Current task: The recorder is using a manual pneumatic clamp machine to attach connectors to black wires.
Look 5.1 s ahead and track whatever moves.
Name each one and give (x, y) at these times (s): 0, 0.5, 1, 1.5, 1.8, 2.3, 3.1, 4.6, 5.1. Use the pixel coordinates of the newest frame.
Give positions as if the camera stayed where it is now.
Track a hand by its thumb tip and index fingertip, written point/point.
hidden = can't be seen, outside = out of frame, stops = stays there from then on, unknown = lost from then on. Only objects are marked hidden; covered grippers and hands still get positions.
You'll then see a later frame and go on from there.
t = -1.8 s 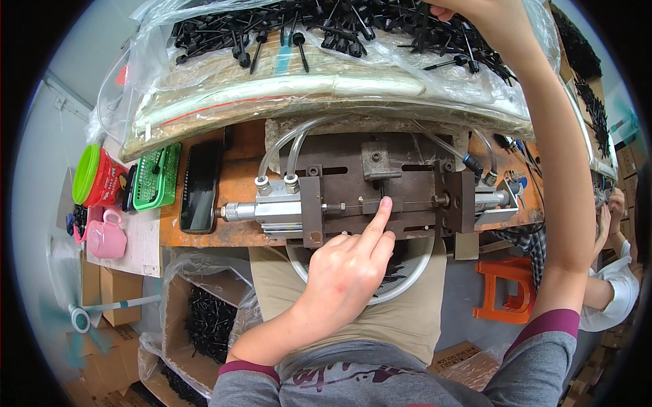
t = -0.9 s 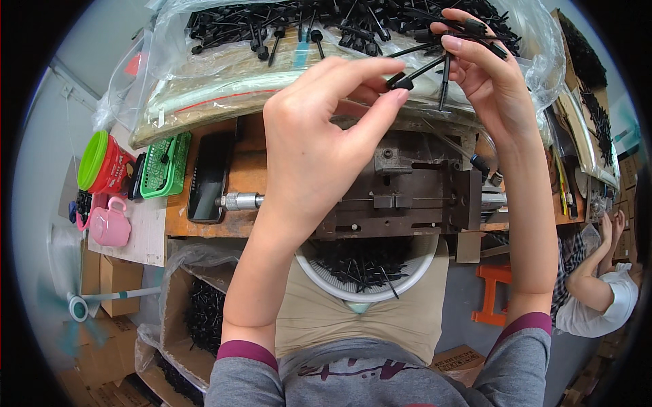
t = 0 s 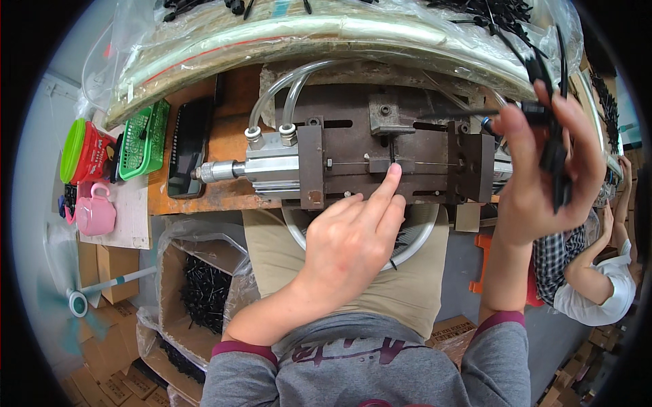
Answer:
bunch of black plastic pins: (550, 132) (480, 229) (512, 187) (498, 191) (486, 202) (495, 206) (431, 197) hidden hidden
black plastic pin with cap: (392, 153) (393, 167) hidden hidden hidden hidden hidden hidden hidden
black plastic pin with cap: hidden hidden (388, 167) (391, 158) (396, 180) hidden hidden hidden hidden
black plastic pin with cap: hidden hidden (462, 169) (441, 198) (447, 214) (380, 185) (392, 181) hidden hidden
black plastic pin with cap: hidden hidden hidden hidden hidden hidden hidden (484, 171) (482, 158)
left hand: (391, 222)/(391, 205) (428, 252)/(441, 200) (389, 239)/(401, 213) (388, 229)/(394, 199) (405, 236)/(416, 207) (396, 243)/(402, 211) (427, 269)/(434, 237) (388, 235)/(388, 216) (396, 225)/(395, 203)
right hand: (510, 106)/(561, 89) (424, 226)/(464, 223) (500, 205)/(518, 183) (497, 210)/(502, 183) (480, 222)/(487, 195) (486, 220)/(497, 198) (425, 238)/(431, 203) (497, 192)/(497, 161) (491, 179)/(495, 140)

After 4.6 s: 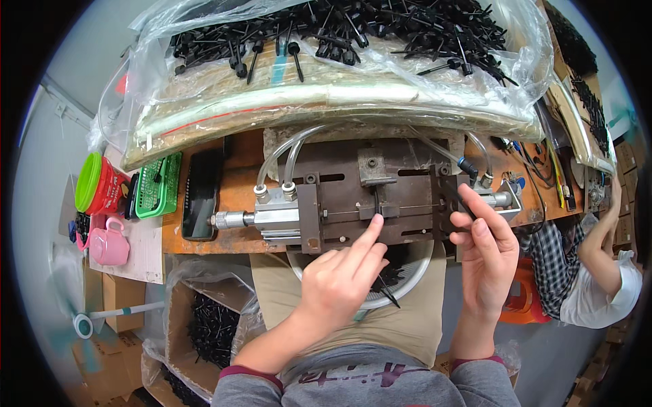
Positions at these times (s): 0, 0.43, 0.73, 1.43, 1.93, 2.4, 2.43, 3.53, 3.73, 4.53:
black plastic pin with cap: (461, 203) (457, 192) (388, 206) (375, 203) (380, 201) (380, 192) (381, 192) hidden hidden hidden
bunch of black plastic pins: hidden hidden hidden (337, 45) (352, 55) (377, 26) (382, 21) (466, 187) (476, 195) (472, 209)
black plastic pin with cap: hidden hidden hidden hidden hidden hidden hidden (414, 201) (435, 198) (396, 297)
left hand: (381, 267)/(380, 251) (388, 258)/(385, 239) (410, 248)/(410, 216) (376, 274)/(380, 250) (383, 267)/(385, 247) (382, 258)/(383, 243) (381, 259)/(383, 243) (379, 287)/(380, 260) (381, 269)/(381, 252) (391, 317)/(402, 282)
right hand: (474, 220)/(472, 192) (466, 210)/(469, 173) (421, 214)/(400, 169) (337, 28)/(318, 26) (375, 63)/(362, 48) (396, 38)/(390, 22) (397, 34)/(396, 20) (458, 176)/(445, 169) (482, 181)/(470, 170) (482, 190)/(465, 192)

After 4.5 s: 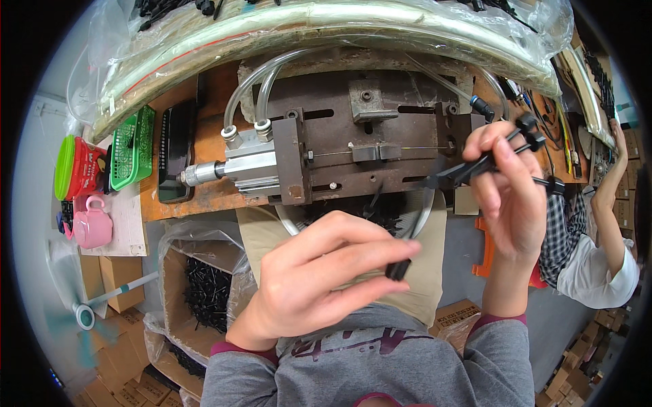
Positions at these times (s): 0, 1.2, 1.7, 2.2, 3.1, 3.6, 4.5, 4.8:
bunch of black plastic pins: (491, 161) (471, 215) (462, 215) (490, 216) hidden hidden hidden hidden
black plastic pin with cap: hidden (456, 226) (441, 221) (379, 157) hidden hidden hidden hidden
black plastic pin with cap: hidden hidden hidden (492, 239) (375, 204) (370, 152) (379, 167) hidden
black plastic pin with cap: hidden hidden hidden hidden (528, 221) (520, 187) (408, 167) (377, 144)
left hand: (393, 287)/(407, 247) (379, 228)/(384, 203) (395, 244)/(399, 207) (378, 225)/(386, 200) (412, 271)/(411, 213) (383, 222)/(378, 196) outside outside
right hand: (503, 140)/(483, 140) (457, 186)/(450, 166) (447, 189)/(444, 163) (465, 187)/(495, 174) (463, 217)/(478, 168) (506, 162)/(466, 157) (396, 219)/(413, 200) (375, 209)/(385, 198)

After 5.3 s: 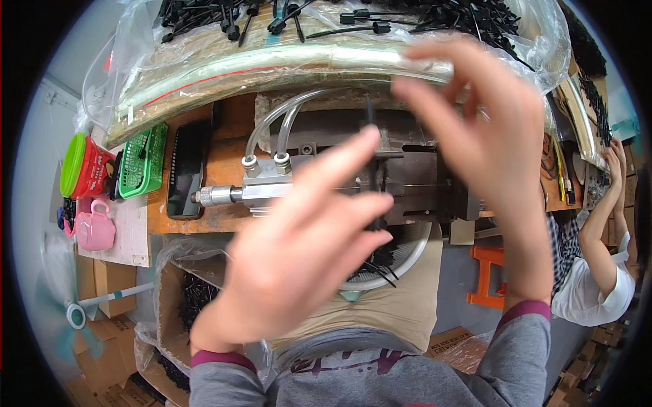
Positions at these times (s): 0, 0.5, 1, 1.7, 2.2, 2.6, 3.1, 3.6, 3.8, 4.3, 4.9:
black plastic pin with cap: (374, 163) (387, 176) hidden hidden hidden hidden hidden hidden hidden hidden hidden
bunch of black plastic pins: (365, 22) (379, 17) (426, 218) (440, 243) (461, 239) (441, 246) hidden hidden hidden hidden hidden
black plastic pin with cap: hidden hidden hidden (403, 205) (387, 177) (386, 197) hidden hidden hidden hidden hidden
black plastic pin with cap: hidden hidden hidden hidden (475, 221) (444, 219) (387, 177) (389, 199) hidden hidden hidden
black plastic pin with cap: hidden hidden hidden hidden (454, 269) (438, 283) (484, 181) (442, 195) (393, 188) (388, 178) hidden
black plastic pin with cap: hidden hidden hidden hidden hidden hidden hidden hidden (299, 25) (373, 44) (395, 197)
left hand: (368, 243)/(379, 200) (385, 243)/(387, 226) (412, 249)/(400, 206) (384, 262)/(403, 232) (369, 248)/(385, 226) (411, 287)/(429, 260) (381, 247)/(385, 226) (341, 74)/(338, 42) (291, 27)/(294, 9) (360, 105)/(375, 67) (379, 274)/(388, 252)
right hand: (407, 95)/(409, 64) (394, 33)/(380, 16) (412, 239)/(413, 199) (421, 243)/(429, 230) (458, 222)/(455, 224) (429, 234)/(426, 217) (533, 208)/(500, 158) (432, 247)/(433, 220) (401, 248)/(401, 232) (396, 250)/(396, 234) (457, 35)/outside

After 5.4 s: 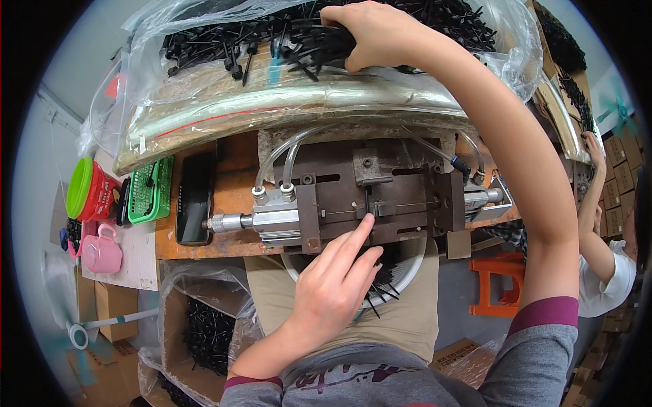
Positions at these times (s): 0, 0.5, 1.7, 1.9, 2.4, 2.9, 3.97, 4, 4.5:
bunch of black plastic pins: (324, 46) (347, 56) (342, 64) (342, 64) (342, 64) (342, 64) hidden hidden hidden
black plastic pin with cap: hidden hidden (395, 196) (375, 207) (377, 201) hidden hidden hidden hidden
black plastic pin with cap: hidden hidden (433, 252) (466, 221) (446, 213) (372, 211) (381, 222) (382, 226) hidden
bunch of black plastic pins: hidden hidden hidden hidden hidden hidden (455, 27) (460, 25) (439, 139)
left hand: (373, 269)/(375, 251) (380, 258)/(381, 244) (392, 257)/(395, 226) (378, 277)/(384, 256) (382, 264)/(384, 241) (375, 271)/(380, 248) (392, 279)/(390, 256) (396, 285)/(394, 260) (399, 230)/(415, 199)
right hand: (352, 64)/(336, 27) (394, 55)/(374, 35) (426, 246)/(417, 223) (443, 226)/(452, 214) (431, 208)/(435, 219) (401, 62)/(406, 39) (436, 13)/(441, 17) (437, 11)/(442, 15) (400, 143)/(397, 133)

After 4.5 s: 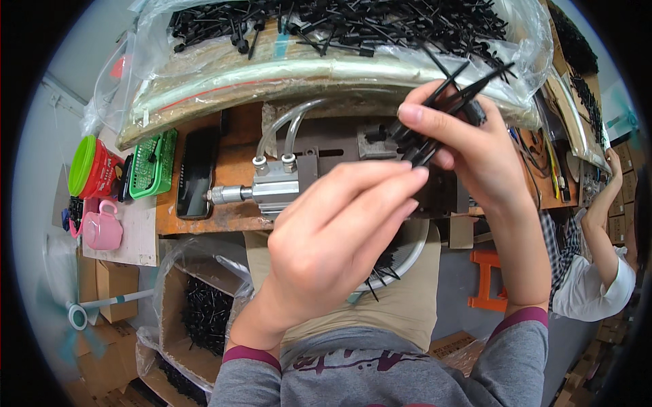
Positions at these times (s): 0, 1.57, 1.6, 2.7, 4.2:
bunch of black plastic pins: (443, 114) (424, 229) (424, 229) (447, 246) (436, 247)
black plastic pin with cap: hidden (433, 248) (430, 253) (381, 178) hidden
left hand: (400, 204)/(417, 169) (414, 301)/(418, 272) (413, 309)/(418, 277) (380, 239)/(383, 221) (396, 283)/(415, 257)
right hand: (403, 116)/(402, 107) (394, 237)/(410, 233) (396, 236)/(411, 233) (444, 222)/(433, 238) (440, 213)/(428, 231)

